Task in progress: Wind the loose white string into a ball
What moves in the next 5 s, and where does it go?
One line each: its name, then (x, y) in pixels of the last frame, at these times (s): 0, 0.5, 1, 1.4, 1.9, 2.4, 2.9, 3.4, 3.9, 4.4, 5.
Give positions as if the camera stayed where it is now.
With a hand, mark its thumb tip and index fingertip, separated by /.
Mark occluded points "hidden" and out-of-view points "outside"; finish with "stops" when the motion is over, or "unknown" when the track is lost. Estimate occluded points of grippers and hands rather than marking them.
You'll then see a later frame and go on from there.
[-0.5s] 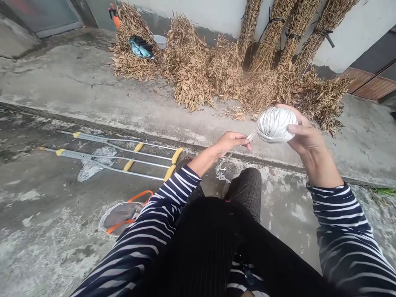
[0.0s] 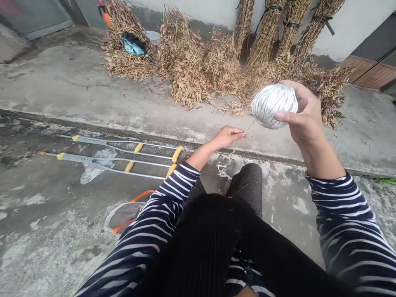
ball of white string: (274, 106) (271, 96) (285, 82) (259, 102) (253, 106) (254, 101) (269, 90) (265, 92) (267, 92) (248, 117) (230, 154)
left hand: (248, 136)/(246, 139) (240, 138)/(242, 141) (241, 147)/(241, 149) (247, 113)/(248, 93) (236, 118)/(239, 121) (239, 106)/(242, 106) (246, 120)/(244, 125) (241, 126)/(241, 130) (233, 130)/(234, 134) (231, 149)/(232, 150) (225, 125)/(231, 127)
right hand: (272, 117)/(281, 86) (260, 113)/(279, 79) (285, 107)/(298, 49) (265, 104)/(259, 86) (260, 106)/(251, 86) (259, 102)/(255, 84) (272, 91)/(271, 75) (266, 98)/(268, 74) (267, 102)/(271, 72) (239, 127)/(249, 106) (229, 165)/(228, 141)

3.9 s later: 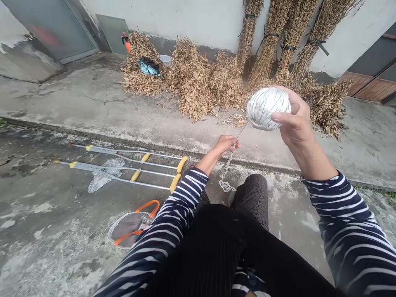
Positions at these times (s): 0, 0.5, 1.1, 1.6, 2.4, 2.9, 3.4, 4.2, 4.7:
ball of white string: (269, 108) (251, 129) (235, 164) (237, 174) (249, 162) (250, 153) (267, 95) hidden hidden
left hand: (238, 141)/(238, 144) (235, 159)/(237, 160) (230, 136)/(235, 138) (227, 149)/(225, 149) (238, 160)/(243, 159) (235, 149)/(239, 151) (243, 98)/(247, 97) (279, 25)/(283, 31) (271, 43)/(273, 51)
right hand: (269, 117)/(271, 91) (243, 138)/(252, 119) (234, 175)/(233, 152) (240, 181)/(234, 166) (255, 159)/(241, 152) (255, 154)/(250, 140) (275, 94)/(268, 75) unknown

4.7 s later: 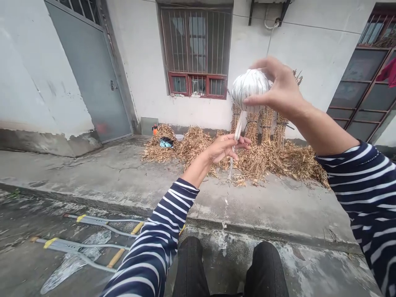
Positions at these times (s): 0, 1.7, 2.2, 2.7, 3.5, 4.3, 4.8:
ball of white string: (251, 90) hidden hidden (277, 73) (253, 119) (239, 174) (235, 190)
left hand: (241, 141)/(243, 143) (234, 149)/(238, 149) (237, 168)/(241, 169) (237, 193)/(238, 189) (247, 148)/(248, 151) (235, 157)/(238, 159) (232, 167)/(235, 169)

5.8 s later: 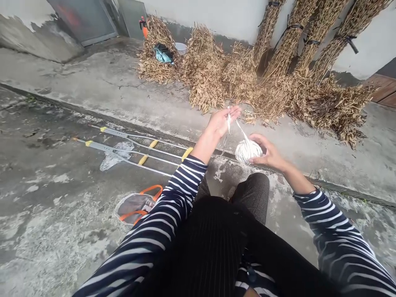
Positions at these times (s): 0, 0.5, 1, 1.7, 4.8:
ball of white string: (248, 152) (242, 157) (249, 156) (258, 157) hidden
right hand: (248, 161)/(248, 139) (248, 164)/(244, 144) (256, 160)/(249, 141) (264, 167)/(260, 143) unknown

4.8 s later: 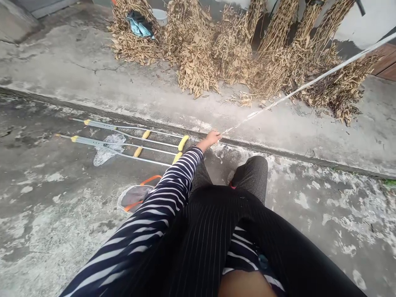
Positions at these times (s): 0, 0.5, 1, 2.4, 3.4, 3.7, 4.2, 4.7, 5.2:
ball of white string: hidden hidden hidden (300, 114) (305, 96) (297, 102) (281, 136) (268, 145) (263, 143)

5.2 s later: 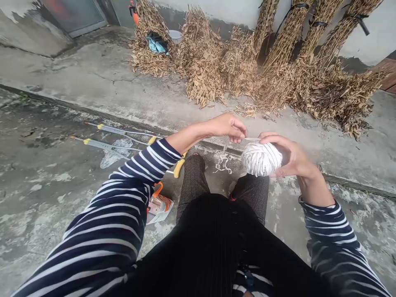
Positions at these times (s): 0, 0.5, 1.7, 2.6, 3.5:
ball of white string: (261, 158) (272, 142) (290, 111) (270, 114) (244, 164)
left hand: (244, 139)/(245, 139) (251, 141)/(256, 139) (244, 137)/(246, 140) (253, 150)/(250, 155) (228, 97)/(235, 93)
right hand: (268, 179)/(259, 145) (281, 154)/(273, 124) (301, 116)/(288, 94) (258, 126)/(273, 101) (245, 171)/(239, 147)

